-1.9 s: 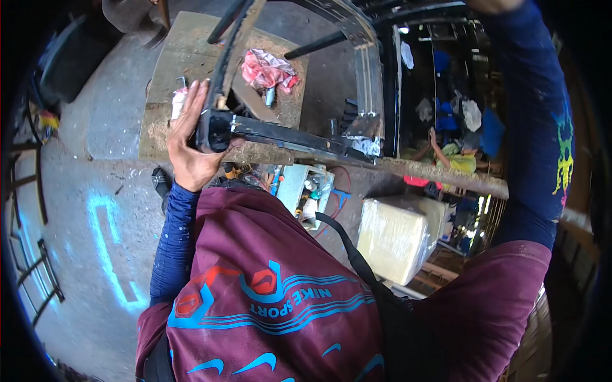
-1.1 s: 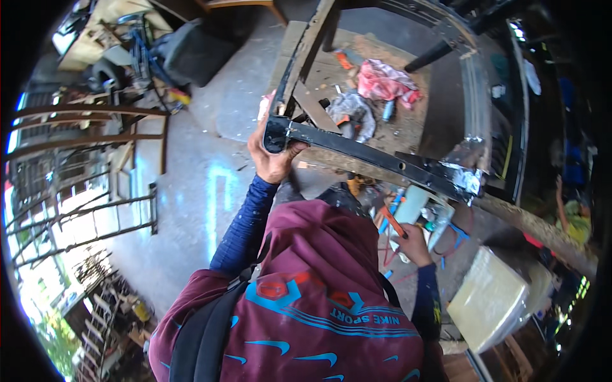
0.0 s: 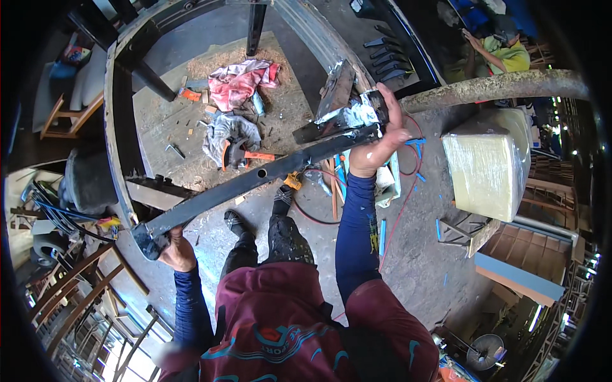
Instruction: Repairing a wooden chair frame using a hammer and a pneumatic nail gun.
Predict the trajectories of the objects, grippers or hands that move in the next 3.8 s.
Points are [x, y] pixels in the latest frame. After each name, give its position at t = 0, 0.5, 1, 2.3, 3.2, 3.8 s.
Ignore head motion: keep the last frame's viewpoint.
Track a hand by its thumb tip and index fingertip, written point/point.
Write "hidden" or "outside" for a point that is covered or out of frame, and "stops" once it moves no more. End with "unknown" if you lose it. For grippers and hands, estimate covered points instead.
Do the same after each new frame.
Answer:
black wooden chair frame: [247, 134] [250, 137] [264, 148] [229, 124] [243, 111] [231, 124]
left hand: [171, 228]/[144, 219] [165, 239]/[152, 231] [208, 266]/[198, 255] [201, 207]/[148, 185] [219, 234]/[139, 190] [165, 221]/[172, 196]
right hand: [408, 137]/[383, 83] [426, 139]/[386, 84] [429, 127]/[382, 87] [417, 96]/[394, 75] [410, 86]/[402, 77] [401, 90]/[395, 80]

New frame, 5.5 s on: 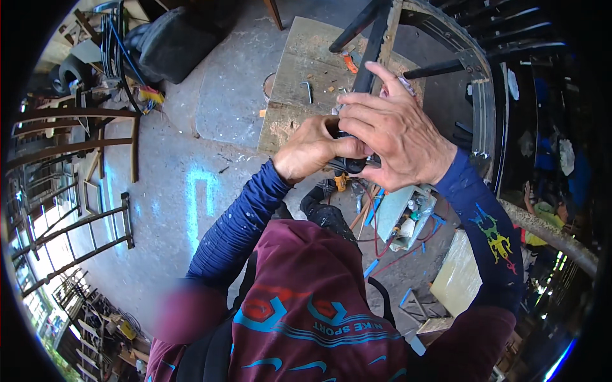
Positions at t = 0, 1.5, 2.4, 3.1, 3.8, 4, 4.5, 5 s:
claw hammer with orange and black handle: hidden [402, 142] [421, 217] [428, 108] [443, 123] [450, 137] [423, 171] [423, 167]
black wooden chair frame: [421, 105] [409, 139] [419, 132] [405, 79] [415, 88] [416, 101] [412, 110] [412, 110]
left hand: [363, 149]/[358, 143] [337, 145]/[330, 138] [348, 148]/[337, 140] [378, 150]/[362, 141] [372, 152]/[361, 145] [367, 149]/[357, 141] [365, 144]/[356, 139] [364, 145]/[354, 141]
right hand: [365, 164]/[350, 128] [364, 202]/[370, 194] [404, 237]/[402, 229] [446, 133]/[430, 115] [449, 144]/[441, 126] [462, 168]/[460, 148] [449, 205]/[449, 175] [441, 212]/[441, 183]

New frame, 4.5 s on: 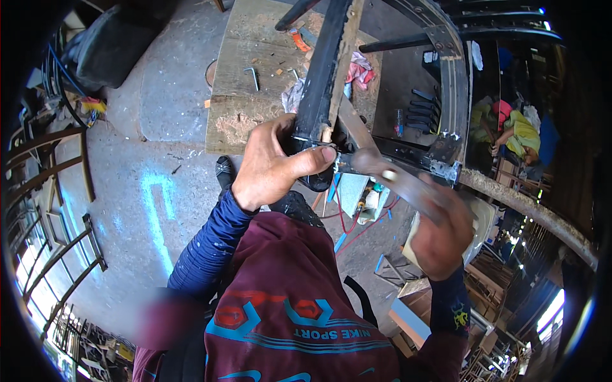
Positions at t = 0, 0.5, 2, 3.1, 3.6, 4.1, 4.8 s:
claw hammer with orange and black handle: [404, 186] [403, 181] [399, 180] [306, 144] hidden hidden hidden
black wooden chair frame: [387, 105] [386, 105] [393, 120] [352, 141] [330, 161] [321, 149] [367, 127]
left hand: [332, 152]/[318, 140] [330, 152]/[315, 142] [315, 141]/[309, 131] [240, 167]/[231, 138] [194, 177]/[198, 134] [170, 172]/[189, 150] [246, 122]/[257, 122]
right hand: [428, 210]/[431, 185] [418, 217]/[420, 190] [408, 207]/[410, 188] [306, 152]/[307, 138] [323, 109]/[313, 121] [323, 111]/[315, 121] [332, 105]/[321, 106]

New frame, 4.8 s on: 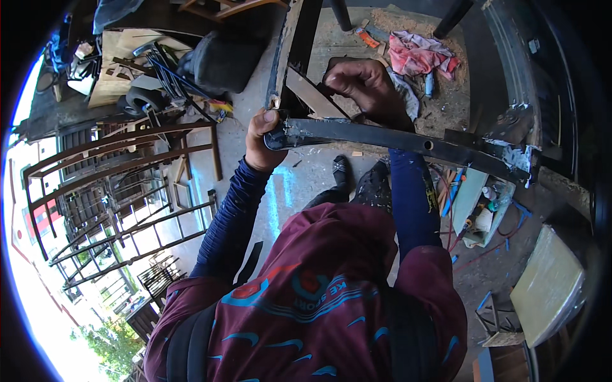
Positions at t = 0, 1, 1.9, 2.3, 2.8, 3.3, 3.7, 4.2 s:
black wooden chair frame: [402, 105] [406, 110] [382, 85] [403, 85] [405, 85] [397, 82] [403, 78] [406, 77]
left hand: [264, 113]/[282, 113] [272, 134]/[285, 131] [296, 18]/[325, 29] [354, 9]/[362, 20] [349, 8]/[353, 23] [347, 9]/[350, 24] [345, 6]/[358, 24] [346, 63]/[353, 59]
right hand: [322, 86]/[325, 90] [345, 109]/[344, 99] [311, 147]/[332, 150] [324, 141]/[334, 149] [321, 143]/[341, 150] [321, 138]/[341, 142] [323, 138]/[345, 144] [326, 138]/[350, 145]

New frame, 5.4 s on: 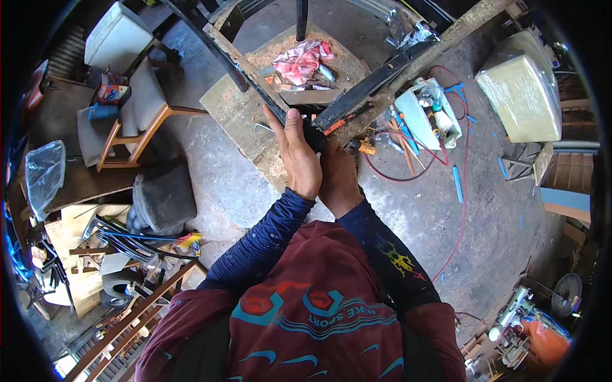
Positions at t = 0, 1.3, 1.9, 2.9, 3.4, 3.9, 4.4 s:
black wooden chair frame: [320, 67] [338, 66] [344, 71] [339, 88] [342, 91] [342, 83] [341, 69]
left hand: [288, 114]/[265, 110] [342, 138]/[273, 119] [341, 142]/[278, 125] [309, 159]/[274, 145] [308, 160]/[274, 148] [321, 141]/[267, 143] [351, 138]/[269, 125]
right hand: [310, 156]/[325, 143] [354, 122]/[332, 70] [401, 167]/[395, 154] [394, 98]/[394, 64] [392, 87]/[390, 68] [384, 89]/[384, 68] [381, 89]/[379, 66]

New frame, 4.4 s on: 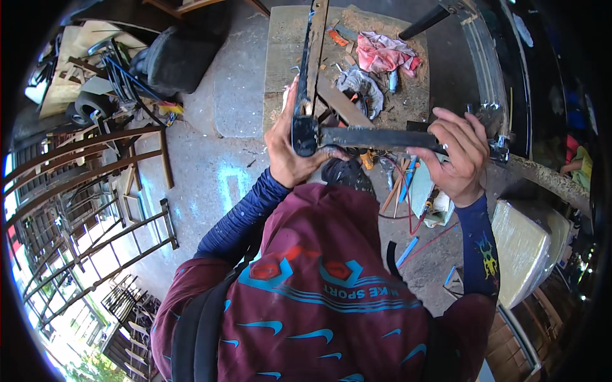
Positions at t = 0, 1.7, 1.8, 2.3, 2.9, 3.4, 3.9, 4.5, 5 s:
black wooden chair frame: [402, 100] [392, 105] [393, 105] [394, 112] [405, 101] [404, 100] [403, 101] [399, 111] [399, 108]
left hand: [349, 159]/[295, 85] [308, 162]/[306, 154] [307, 165]/[305, 157] [306, 173]/[301, 166] [332, 159]/[326, 150] [302, 131]/[271, 120] [305, 134]/[271, 123] [300, 145]/[297, 139] [319, 150]/[319, 143]
right hand: [415, 150]/[435, 131] [419, 154]/[433, 132] [419, 155]/[433, 132] [419, 154]/[434, 123] [417, 152]/[435, 128] [399, 153]/[417, 123] [502, 146]/[496, 131] [494, 152]/[487, 137] [498, 154]/[490, 138]

